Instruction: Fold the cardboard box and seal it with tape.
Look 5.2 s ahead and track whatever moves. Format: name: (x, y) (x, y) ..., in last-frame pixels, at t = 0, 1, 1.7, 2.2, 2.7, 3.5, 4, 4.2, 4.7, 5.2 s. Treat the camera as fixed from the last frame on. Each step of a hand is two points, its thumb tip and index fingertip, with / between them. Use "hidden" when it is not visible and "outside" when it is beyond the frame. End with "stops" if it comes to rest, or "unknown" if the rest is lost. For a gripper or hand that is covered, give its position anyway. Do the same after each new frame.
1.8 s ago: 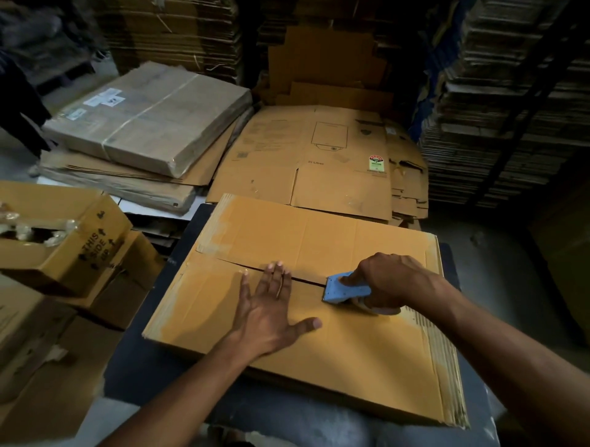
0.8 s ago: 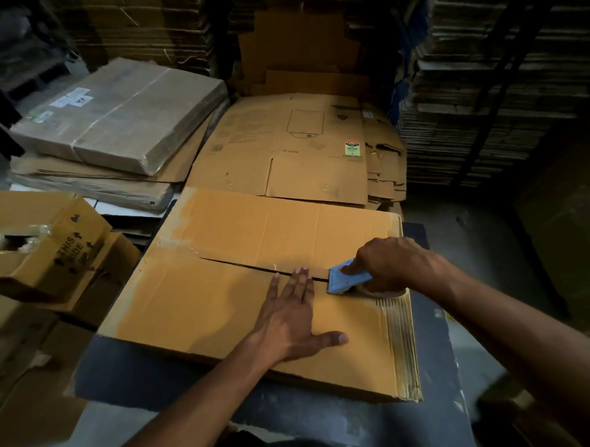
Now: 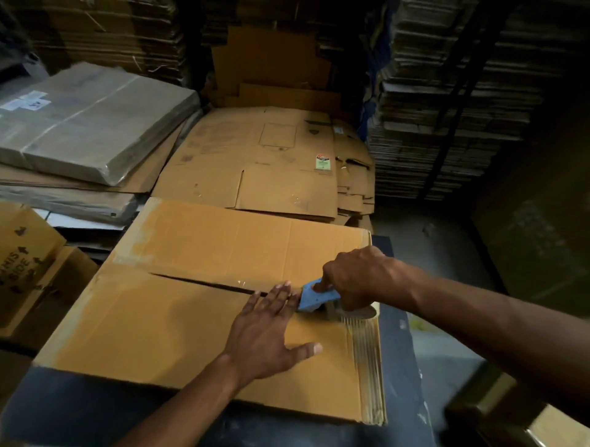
orange-brown cardboard box: (230, 295) (236, 293) (188, 291) (190, 290) (197, 288) (236, 289) (256, 292) (254, 293) (217, 289) (198, 287)
blue tape dispenser with tape roll: (330, 300) (379, 305) (335, 305) (353, 305) (406, 318) (389, 362) (368, 345) stops
left hand: (318, 343)/(296, 286) (344, 362)/(330, 295) (335, 344)/(300, 288) (331, 338)/(302, 289) (334, 340)/(302, 289) (340, 346)/(337, 313) (343, 345)/(324, 287) (347, 365)/(328, 297) (309, 335)/(291, 306) (248, 320)/(245, 290)
right hand: (338, 299)/(319, 275) (387, 311)/(361, 286) (341, 306)/(323, 283) (364, 312)/(330, 282) (418, 328)/(382, 295) (378, 351)/(374, 344) (360, 334)/(351, 328) (346, 298)/(345, 291) (307, 292)/(341, 264) (272, 280)/(317, 236)

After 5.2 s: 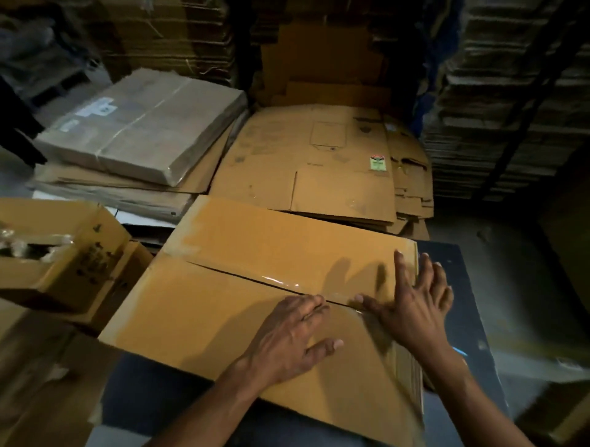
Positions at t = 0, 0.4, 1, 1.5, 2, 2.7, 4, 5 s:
orange-brown cardboard box: (281, 300) (266, 286) (225, 277) (230, 282) (259, 294) (282, 287) (318, 254) (318, 254)
blue tape dispenser with tape roll: (458, 354) (458, 354) (458, 354) (458, 354) (458, 354) (458, 354) (435, 396) (348, 373)
left hand: (338, 338)/(326, 304) (250, 308)/(256, 284) (91, 247)/(145, 245) (132, 233)/(154, 231) (311, 311)/(309, 281) (397, 384)/(379, 319) (399, 393)/(388, 409) (246, 373)/(232, 366)
right hand: (359, 296)/(404, 250) (294, 279)/(336, 239) (151, 236)/(168, 210) (164, 238)/(187, 210) (371, 279)/(385, 259) (406, 277)/(413, 248) (442, 391)/(447, 382) (372, 402)/(331, 373)

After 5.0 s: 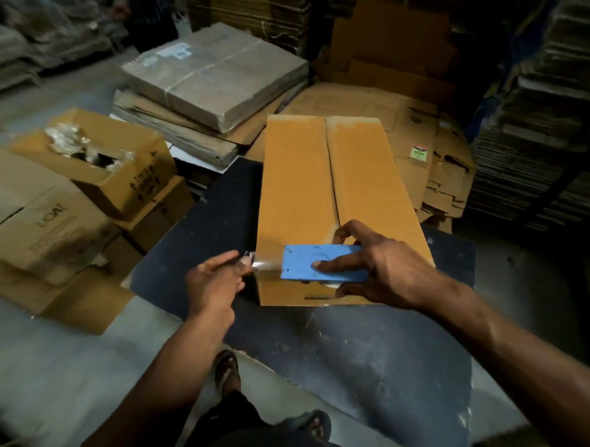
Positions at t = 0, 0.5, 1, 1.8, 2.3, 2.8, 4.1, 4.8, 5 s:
orange-brown cardboard box: (335, 205) (335, 205) (335, 205) (335, 205) (335, 205) (333, 200) (325, 209) stops
blue tape dispenser with tape roll: (327, 265) (309, 258) (307, 259) (304, 260) (303, 261) (307, 263) (405, 268) (451, 269) (479, 264)
left hand: (248, 259)/(239, 251) (223, 266)/(221, 267) (230, 263)/(227, 271) (237, 266)/(238, 275) (256, 275)/(256, 287) (286, 285)/(275, 253) (319, 297)/(330, 266) (391, 290)/(401, 260) (404, 292)/(409, 257)
right hand: (340, 290)/(314, 263) (325, 277)/(298, 255) (320, 276)/(296, 257) (317, 270)/(293, 255) (314, 266)/(290, 255) (320, 252)/(289, 254) (430, 276)/(395, 264) (462, 271)/(433, 262) (495, 266)/(457, 257)

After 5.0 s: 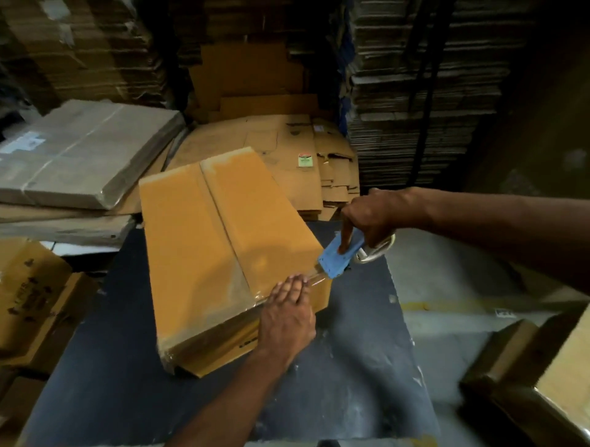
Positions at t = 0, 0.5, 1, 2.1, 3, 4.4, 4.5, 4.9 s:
orange-brown cardboard box: (228, 253) (233, 259) (249, 244) (281, 235) (225, 241) (233, 249) (234, 247) (228, 244)
blue tape dispenser with tape roll: (350, 251) (383, 242) (385, 283) (372, 311) (379, 306) stops
left hand: (313, 300)/(305, 266) (317, 308)/(305, 279) (336, 282)/(330, 253) (359, 279)/(336, 276) (331, 256)/(332, 261) (331, 259)/(332, 261) (330, 258)/(330, 262) (331, 257)/(337, 256)
right hand: (366, 246)/(337, 250) (400, 240)/(372, 236) (384, 277)/(377, 271) (373, 298)/(358, 293) (284, 323)/(316, 288) (328, 282)/(336, 277) (331, 279)/(341, 271) (296, 300)/(337, 279)

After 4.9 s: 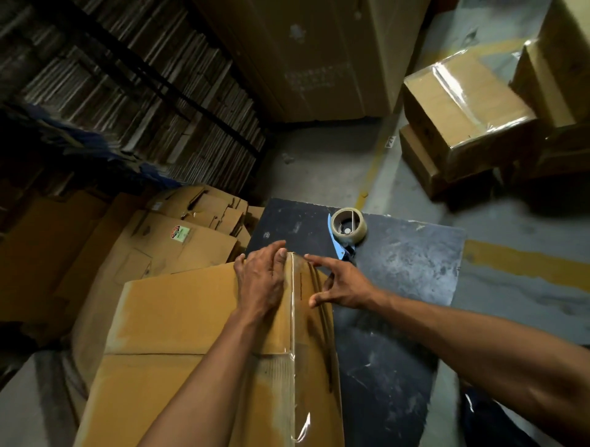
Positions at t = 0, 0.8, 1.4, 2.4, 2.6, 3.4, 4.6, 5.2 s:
orange-brown cardboard box: (212, 358) (204, 386) (201, 393) (199, 410) (198, 414) (200, 412) (194, 416) (181, 412)
left hand: (281, 249)/(284, 243) (242, 340)/(243, 321) (248, 388)/(248, 368) outside/(276, 441) outside/(277, 441) outside/(278, 436) outside outside/(251, 446)
right hand: (308, 305)/(306, 253) (292, 343)/(305, 265) (286, 361)/(296, 286) outside/(270, 396) outside/(273, 398) outside/(277, 409) outside/(276, 413) outside/(255, 428)

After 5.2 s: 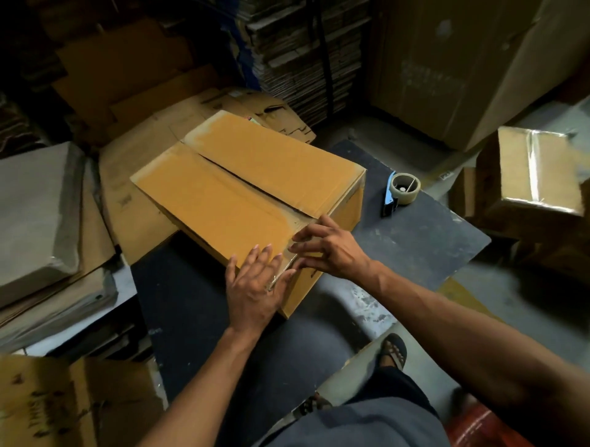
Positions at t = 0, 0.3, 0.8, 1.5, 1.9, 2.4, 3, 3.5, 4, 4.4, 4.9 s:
orange-brown cardboard box: (254, 201) (251, 195) (248, 185) (232, 202) (226, 212) (210, 202) (220, 220) (248, 197) (251, 197) (272, 189) (288, 181)
left hand: (289, 271)/(279, 256) (270, 267)/(266, 251) (321, 216)/(319, 199) (261, 218)/(262, 223) (296, 222)/(273, 209) (171, 261)/(163, 241) (252, 235)/(191, 258) (205, 231)/(163, 219) (312, 265)/(270, 227) (338, 230)/(313, 219) (334, 230)/(323, 204)
right hand: (296, 259)/(291, 246) (282, 256)/(278, 242) (343, 185)/(339, 169) (291, 260)/(289, 258) (307, 173)/(284, 154) (274, 243)/(253, 221) (296, 164)/(295, 149) (302, 234)/(310, 231) (340, 230)/(331, 202) (358, 196)/(343, 178) (413, 178)/(392, 169)

